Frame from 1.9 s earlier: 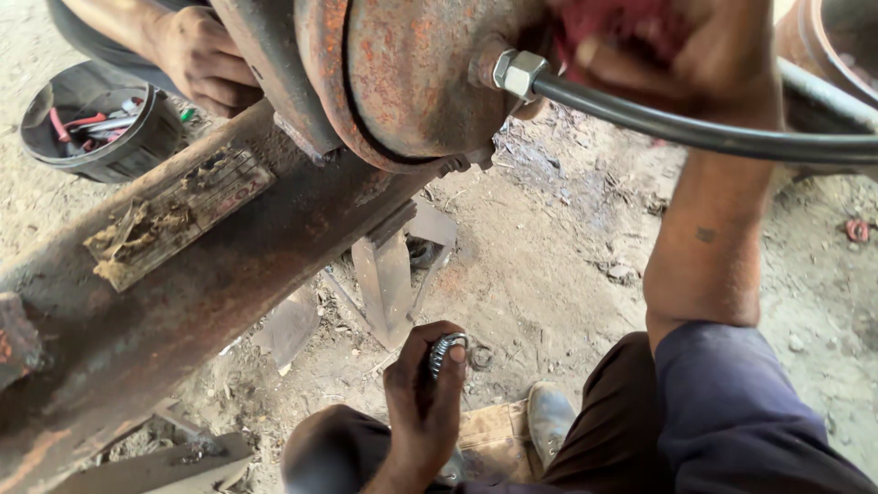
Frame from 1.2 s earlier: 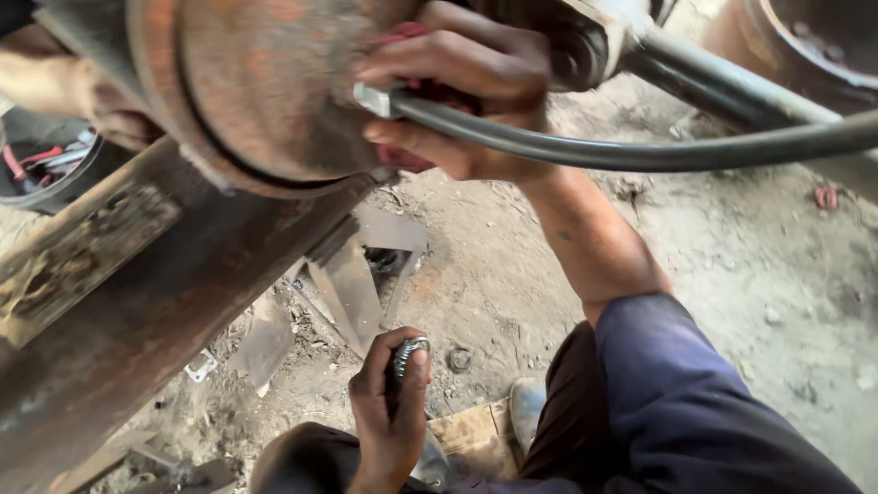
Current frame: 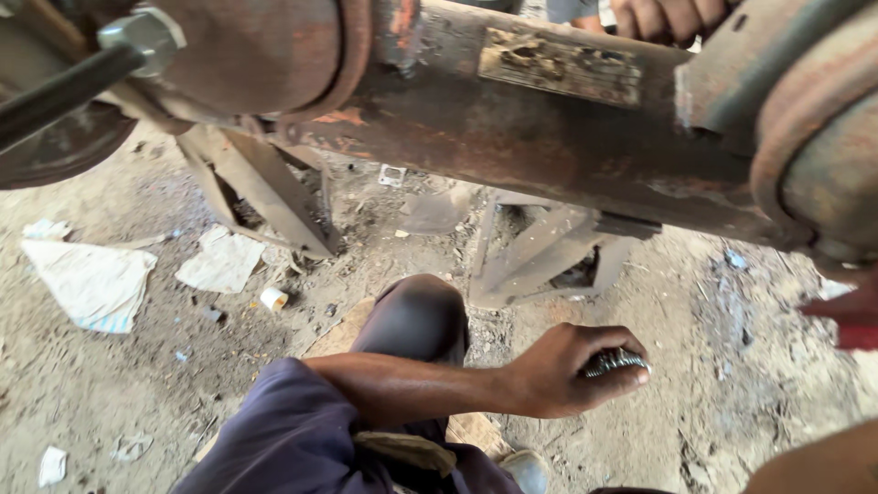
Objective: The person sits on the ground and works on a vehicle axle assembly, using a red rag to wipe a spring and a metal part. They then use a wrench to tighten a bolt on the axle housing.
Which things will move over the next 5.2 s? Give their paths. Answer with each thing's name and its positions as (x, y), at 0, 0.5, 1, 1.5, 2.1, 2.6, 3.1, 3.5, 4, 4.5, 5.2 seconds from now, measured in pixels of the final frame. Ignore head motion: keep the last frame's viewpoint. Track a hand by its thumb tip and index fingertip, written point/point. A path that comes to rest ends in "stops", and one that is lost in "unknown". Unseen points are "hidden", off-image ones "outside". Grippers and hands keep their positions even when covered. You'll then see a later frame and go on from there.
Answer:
silver coil spring with hook: (610, 364) (611, 359) (608, 361) (610, 360) (608, 361) (613, 362) (608, 364) (603, 370) (589, 395) stops
red rag: (851, 314) (867, 312) (877, 313) outside (876, 311) (866, 310) (874, 307) outside outside outside outside
left hand: (640, 384)/(638, 370) (637, 381)/(637, 376) (639, 380)/(637, 377) (639, 379)/(635, 371) (636, 379)/(635, 377) (638, 381)/(635, 379) (637, 379)/(627, 388) (635, 384)/(626, 390) (627, 409)/(612, 423) (628, 415)/(617, 429) (632, 415)/(621, 430)
right hand: (776, 289)/(787, 295) (774, 315)/(820, 338) (774, 316)/(838, 350) (774, 327)/(847, 372) (768, 323)/(847, 361) (774, 318)/(840, 350) (792, 313)/(825, 325) (811, 276)/(839, 269) outside outside outside

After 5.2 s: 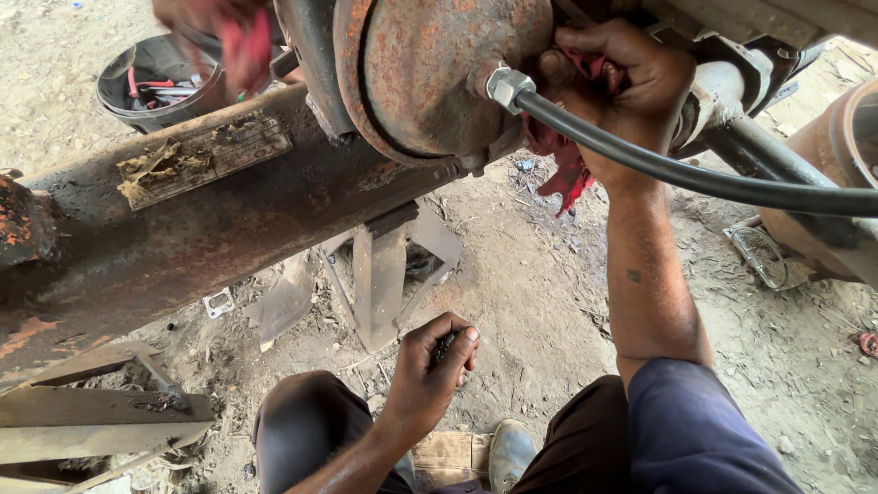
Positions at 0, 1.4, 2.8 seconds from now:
silver coil spring with hook: (444, 346) (457, 363) (456, 353)
red rag: (569, 130) (588, 171) (538, 190)
left hand: (475, 336)/(478, 352) (486, 354)/(490, 371) (486, 342)/(489, 358)
right hand: (546, 64)/(562, 43) (573, 114)/(570, 109) (511, 151)/(521, 134)

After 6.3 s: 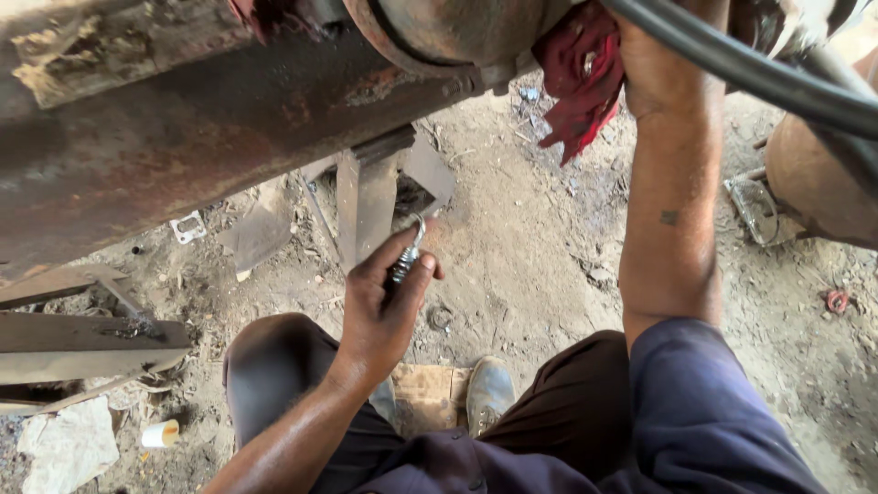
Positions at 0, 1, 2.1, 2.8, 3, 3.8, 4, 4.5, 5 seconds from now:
silver coil spring with hook: (403, 266) (407, 272) (410, 279) (412, 276) (415, 274) (420, 278) (417, 277) (417, 273) (427, 275)
red rag: hidden (577, 79) (576, 76) (578, 75) (577, 72) (595, 67) (606, 69) (601, 118) (602, 142)
left hand: (427, 262)/(427, 218) (440, 264)/(454, 261) (444, 268)/(457, 266) (447, 265)/(460, 265) (448, 263)/(459, 263) (453, 268)/(464, 267) (451, 262)/(463, 256) (445, 255)/(457, 234) (452, 258)/(459, 225)

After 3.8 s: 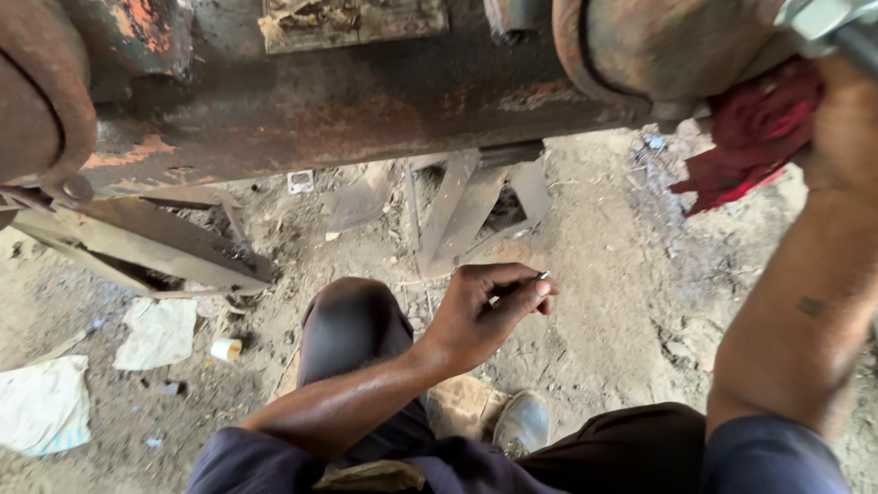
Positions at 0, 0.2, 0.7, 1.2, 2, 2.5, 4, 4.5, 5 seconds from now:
silver coil spring with hook: (505, 292) (503, 290) (504, 286) (511, 292) (519, 292) (519, 291) (510, 247) (509, 228) (508, 235)
red rag: (755, 132) (759, 137) (733, 187) (723, 212) (742, 192) (637, 254) (578, 245) stops
left hand: (543, 293)/(552, 295) (543, 286)/(555, 284) (537, 278)/(554, 261) (542, 283)/(558, 253) (552, 282)/(570, 285) (547, 276)/(548, 294) (529, 259)/(523, 237) (513, 252)/(510, 223) (516, 257)/(508, 222)
right hand: (814, 41)/(805, 44) (795, 65)/(771, 78) (661, 192)/(694, 213) (665, 229)/(697, 240) (676, 177)/(692, 181) (604, 242)/(605, 227) (558, 217)/(554, 211) (569, 207)/(561, 201) (556, 214)/(553, 208)

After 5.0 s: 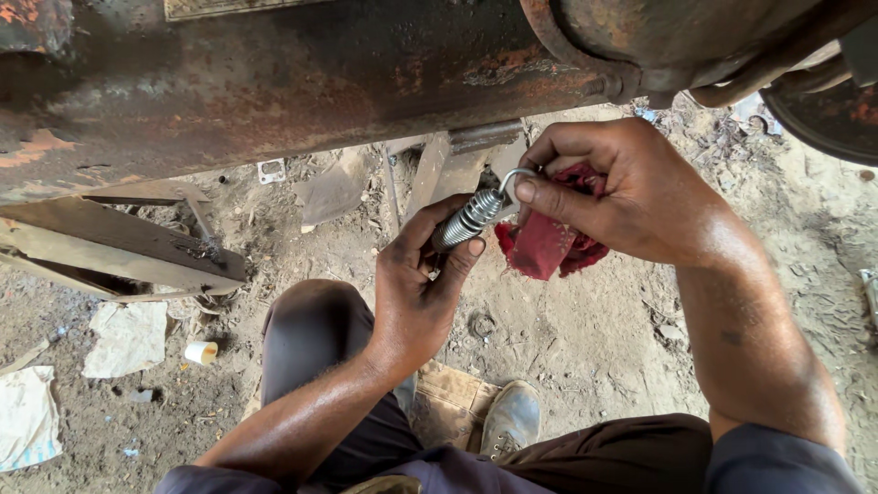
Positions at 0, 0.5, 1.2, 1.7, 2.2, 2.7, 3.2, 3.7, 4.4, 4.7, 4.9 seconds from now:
red rag: (553, 228) (550, 224) (548, 219) (550, 217) (546, 222) (542, 224) (537, 224) (538, 223) (544, 216) (557, 206) (549, 210)
right hand: (521, 193)/(519, 187) (521, 199)/(518, 194) (523, 177)/(521, 166) (523, 174)/(515, 163) (511, 185)/(507, 174) (508, 191)/(498, 178) (508, 192)/(491, 176) (508, 197)/(505, 184) (515, 193)/(515, 185) (530, 171)/(530, 164) (523, 178)/(524, 171)

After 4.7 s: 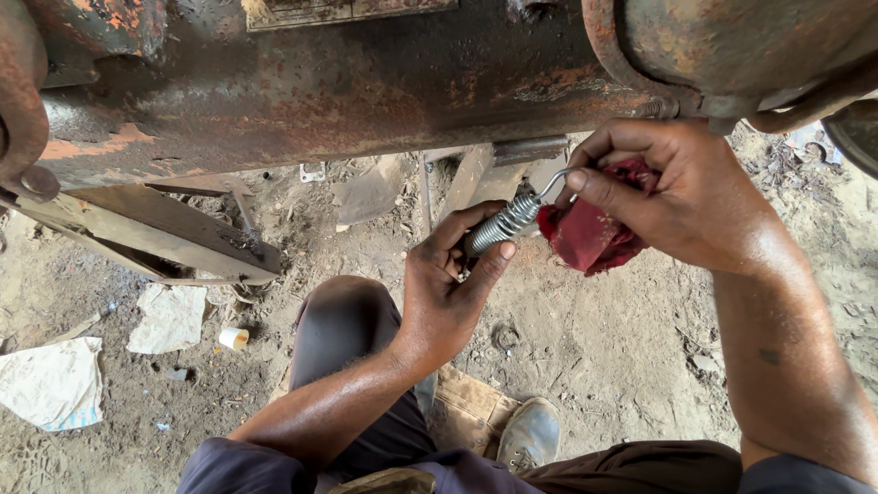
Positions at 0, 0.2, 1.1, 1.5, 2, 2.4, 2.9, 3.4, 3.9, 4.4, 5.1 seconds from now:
silver coil spring with hook: (503, 225) (505, 225) (497, 217) (501, 222) (497, 218) (498, 216) (494, 215) (495, 218) (500, 219) (500, 216) (513, 208)
red rag: (597, 222) (589, 226) (586, 225) (575, 236) (580, 228) (571, 231) (565, 232) (574, 235) stops
left hand: (508, 249)/(503, 213) (509, 249)/(504, 213) (502, 240)/(497, 206) (509, 244)/(503, 208) (504, 240)/(498, 204) (503, 240)/(498, 205) (503, 238)/(497, 202) (500, 240)/(494, 199) (483, 238)/(494, 199) (490, 235)/(484, 197) (473, 234)/(486, 193)
right hand: (572, 187)/(572, 179) (565, 193)/(565, 186) (569, 178)/(569, 174) (550, 199)/(550, 200) (561, 180)/(563, 172) (549, 188)/(549, 182) (537, 196)/(539, 186) (545, 198)/(533, 170) (548, 197)/(529, 183) (531, 214)/(522, 199) (533, 209)/(518, 192)

